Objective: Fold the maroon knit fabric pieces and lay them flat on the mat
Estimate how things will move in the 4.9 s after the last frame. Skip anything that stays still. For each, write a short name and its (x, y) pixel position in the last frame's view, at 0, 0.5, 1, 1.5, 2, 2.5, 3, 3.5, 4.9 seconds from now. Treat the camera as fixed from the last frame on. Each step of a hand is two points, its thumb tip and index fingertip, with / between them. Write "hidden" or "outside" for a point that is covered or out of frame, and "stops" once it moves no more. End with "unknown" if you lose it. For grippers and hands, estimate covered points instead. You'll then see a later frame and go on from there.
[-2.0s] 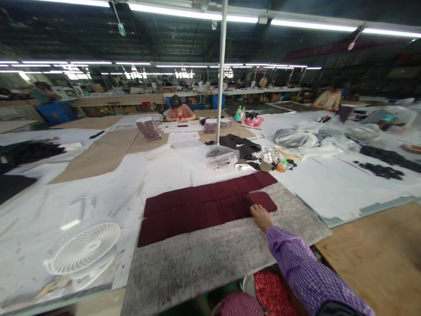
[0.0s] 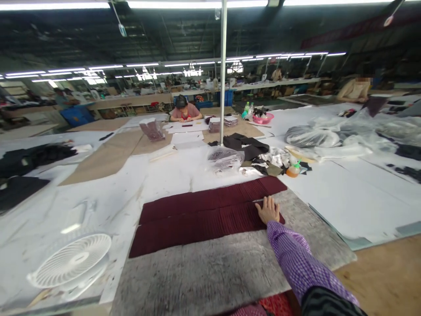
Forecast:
right hand: (257, 203)/(264, 196) (215, 235)/(215, 226) unknown

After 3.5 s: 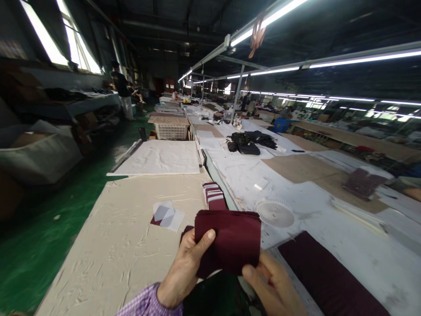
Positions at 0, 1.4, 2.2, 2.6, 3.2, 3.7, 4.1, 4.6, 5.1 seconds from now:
stack of maroon knit fabric pieces: (228, 243) (232, 255) (234, 252) (233, 249) (228, 256) (222, 252) (222, 248) (221, 255) (230, 256)
left hand: (217, 229)/(222, 232) (205, 223)/(222, 221) (205, 219)/(222, 212) (222, 239)/(225, 223) (221, 244)/(225, 234) (211, 234)/(214, 227) (213, 236)/(218, 227) (201, 220)/(219, 220) (214, 234)/(223, 224)
right hand: (245, 258)/(235, 255) (248, 248)/(248, 258) (251, 244)/(250, 253) (249, 242)/(244, 240) (250, 244)/(253, 232) (228, 269)/(217, 264) (235, 247)/(230, 236) (235, 250)/(231, 241) (241, 252)/(235, 246)

